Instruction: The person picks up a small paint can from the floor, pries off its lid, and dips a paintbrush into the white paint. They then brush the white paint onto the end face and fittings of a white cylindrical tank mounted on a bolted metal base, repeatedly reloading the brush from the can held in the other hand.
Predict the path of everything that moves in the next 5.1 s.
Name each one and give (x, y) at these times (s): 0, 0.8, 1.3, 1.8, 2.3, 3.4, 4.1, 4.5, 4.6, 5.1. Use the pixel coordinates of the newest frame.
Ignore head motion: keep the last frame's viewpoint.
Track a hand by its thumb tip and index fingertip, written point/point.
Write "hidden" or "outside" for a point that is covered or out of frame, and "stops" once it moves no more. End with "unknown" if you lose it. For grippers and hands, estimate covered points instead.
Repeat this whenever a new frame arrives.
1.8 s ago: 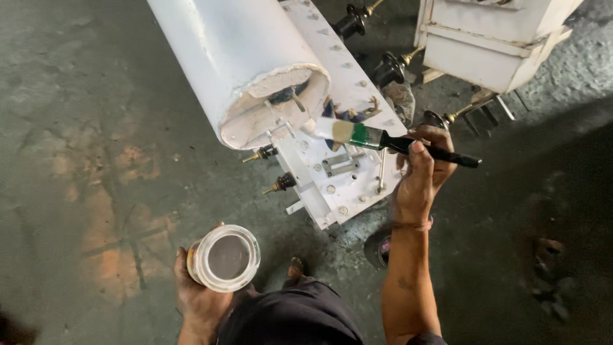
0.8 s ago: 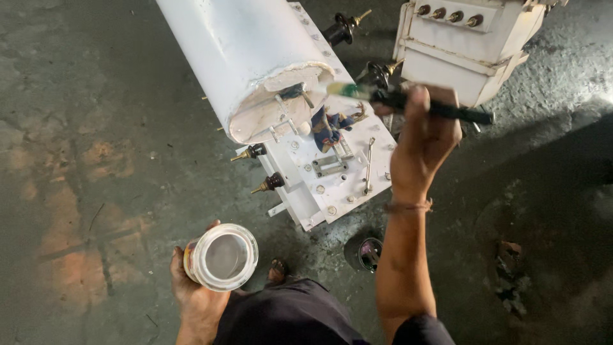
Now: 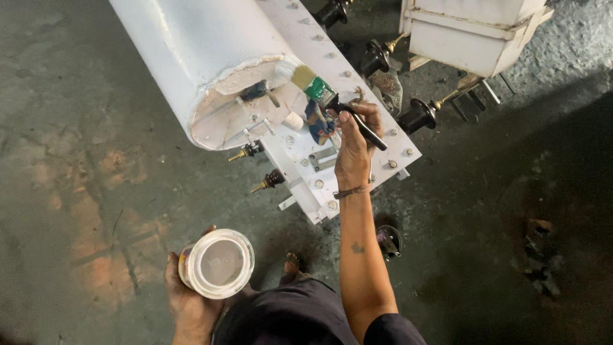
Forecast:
small open paint can: (217, 264) (220, 256) (201, 254) (196, 250) (205, 250) (237, 245) (233, 207) (235, 228) (235, 228) (241, 232)
paintbrush with black handle and green band: (335, 103) (305, 145) (285, 149) (243, 165) (315, 139) (266, 240) (342, 149) (314, 124) (309, 142) (298, 105)
left hand: (168, 255)/(211, 232) (171, 252)/(205, 228) (154, 246)/(194, 224) (151, 233)/(192, 216) (159, 234)/(198, 216) (187, 230)/(225, 210) (182, 202)/(214, 183) (186, 227)/(213, 207) (188, 229)/(217, 208) (191, 232)/(218, 211)
right hand: (349, 119)/(358, 117) (306, 161)/(320, 152) (269, 165)/(279, 158) (250, 181)/(256, 176) (328, 154)/(332, 146) (257, 246)/(259, 236) (342, 157)/(355, 144) (301, 126)/(306, 124) (296, 135)/(298, 131) (291, 122)/(298, 117)

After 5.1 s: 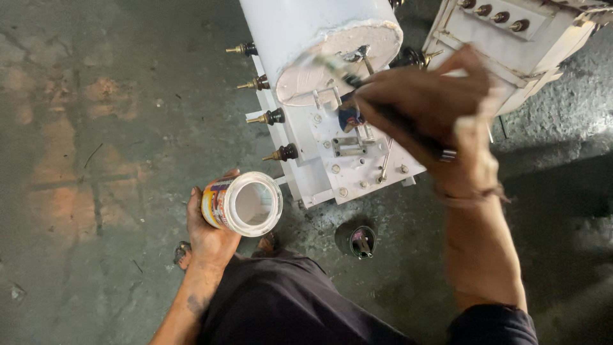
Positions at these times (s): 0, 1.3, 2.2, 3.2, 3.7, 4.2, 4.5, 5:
small open paint can: (243, 204) (240, 210) (238, 212) (224, 211) (228, 208) (224, 208) (233, 206) (235, 208)
paintbrush with black handle and green band: (369, 94) (338, 132) (428, 87) (435, 65) (403, 63) (421, 63) (402, 55) (385, 56)
left hand: (192, 191)/(225, 177) (188, 198)/(223, 182) (187, 195)/(223, 180) (176, 195)/(215, 181) (181, 195)/(222, 181) (178, 192)/(218, 180) (185, 192)/(224, 177) (190, 196)/(229, 181)
right hand: (357, 108)/(363, 105) (333, 128)/(342, 128) (417, 93)/(437, 84) (434, 44)/(429, 55) (415, 41)/(419, 54) (423, 36)/(432, 51) (389, 35)/(407, 47) (361, 42)/(390, 50)

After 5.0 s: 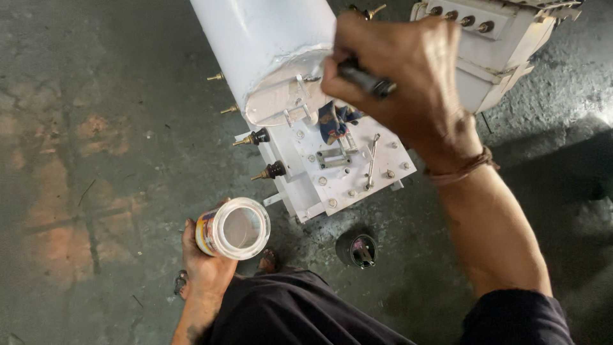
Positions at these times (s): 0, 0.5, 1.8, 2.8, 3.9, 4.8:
small open paint can: (234, 229) (229, 232) (239, 217) (225, 214) (240, 221) (245, 221)
paintbrush with black handle and green band: (352, 74) (373, 99) (325, 228) (380, 87) (333, 140) (395, 73)
left hand: (188, 221)/(225, 203) (185, 225)/(222, 206) (195, 204)/(228, 191) (180, 206)/(215, 193) (194, 208)/(233, 194) (200, 214)/(234, 196)
right hand: (329, 64)/(357, 69) (397, 79)/(390, 88) (315, 233)/(319, 225) (387, 86)/(383, 90) (333, 142)/(337, 137) (388, 65)/(399, 69)

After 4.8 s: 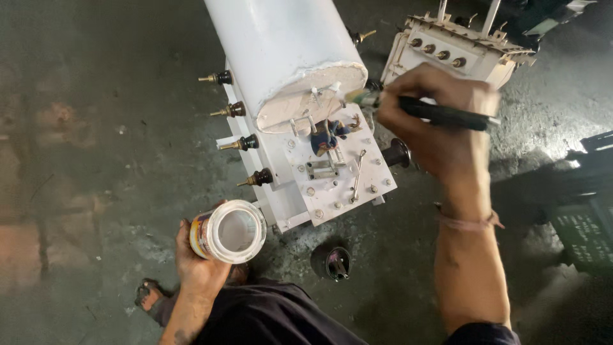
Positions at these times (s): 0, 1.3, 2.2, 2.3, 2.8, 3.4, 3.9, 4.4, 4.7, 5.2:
small open paint can: (229, 232) (223, 233) (213, 235) (207, 236) (187, 249) (211, 241) (203, 241) (206, 245) (208, 243) (221, 241)
paintbrush with black handle and green band: (397, 103) (409, 143) (396, 161) (358, 161) (342, 163) (367, 144) (347, 164) (326, 153) (328, 171) (395, 133)
left hand: (183, 222)/(219, 205) (177, 220)/(215, 203) (167, 225)/(202, 209) (161, 224)/(197, 211) (137, 238)/(177, 226) (165, 230)/(199, 217) (156, 232)/(193, 217) (157, 231)/(201, 216) (159, 230)/(203, 215) (172, 229)/(208, 212)
right hand: (392, 96)/(402, 100) (412, 138)/(409, 139) (399, 158)/(402, 156) (372, 169)/(371, 161) (352, 157)/(350, 154) (372, 117)/(365, 119) (357, 169)/(357, 168) (332, 155)/(340, 153) (340, 175)/(349, 176) (391, 111)/(394, 116)

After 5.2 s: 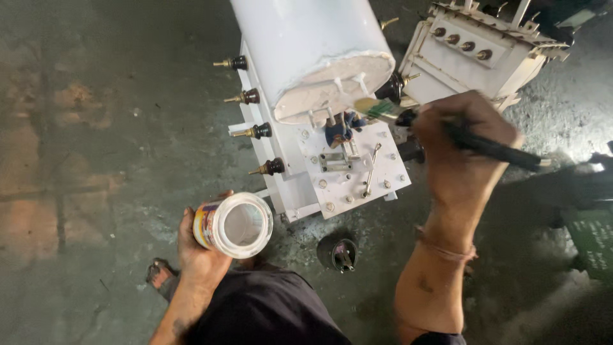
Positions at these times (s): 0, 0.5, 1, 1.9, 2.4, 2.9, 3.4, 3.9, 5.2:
small open paint can: (234, 225) (234, 224) (219, 226) (233, 238) (215, 237) (215, 240) (209, 238) (216, 238) (227, 211)
paintbrush with black handle and green band: (421, 123) (411, 122) (328, 131) (370, 102) (441, 133) (445, 134) (414, 159) (392, 157) (363, 188)
left hand: (187, 211)/(222, 196) (186, 211)/(223, 197) (173, 213)/(214, 200) (188, 224)/(225, 210) (169, 227)/(198, 216) (169, 229)/(200, 218) (163, 227)/(196, 217) (172, 225)/(209, 215) (181, 197)/(218, 186)
right hand: (419, 99)/(421, 104) (423, 116)/(430, 120) (341, 141)/(336, 138) (331, 96)/(351, 86) (425, 119)/(446, 118) (436, 130)/(451, 128) (412, 157)/(416, 163) (397, 164)/(405, 166) (385, 191)/(374, 186)

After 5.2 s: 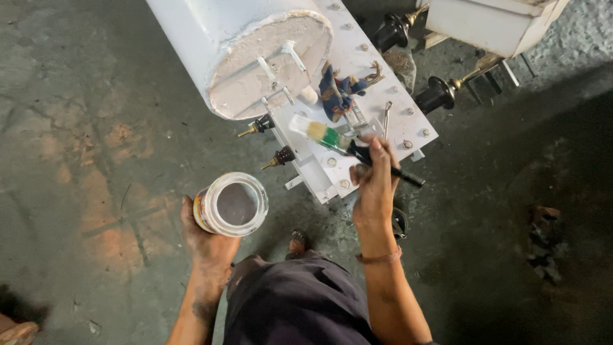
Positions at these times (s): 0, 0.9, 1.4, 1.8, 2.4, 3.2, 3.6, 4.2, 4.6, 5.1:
small open paint can: (231, 205) (229, 215) (227, 218) (226, 220) (230, 219) (236, 215) (237, 213) (247, 211) (251, 215) (248, 210)
paintbrush with black handle and green band: (352, 149) (343, 113) (328, 111) (344, 108) (355, 113) (372, 59) (386, 63) outside (300, 223) (312, 207)
left hand: (185, 201)/(216, 183) (184, 210)/(218, 194) (181, 213)/(214, 198) (179, 216)/(213, 199) (187, 213)/(221, 194) (191, 211)/(224, 191) (190, 209)/(219, 192) (202, 209)/(231, 189) (198, 204)/(232, 185) (200, 198)/(234, 180)
right hand: (377, 147)/(365, 145) (350, 114)/(347, 111) (336, 108)/(338, 109) (346, 108)/(349, 109) (360, 112)/(362, 116) (381, 63)/(387, 64) (388, 34)/(381, 53) outside (298, 217)/(303, 214) (311, 208)/(319, 202)

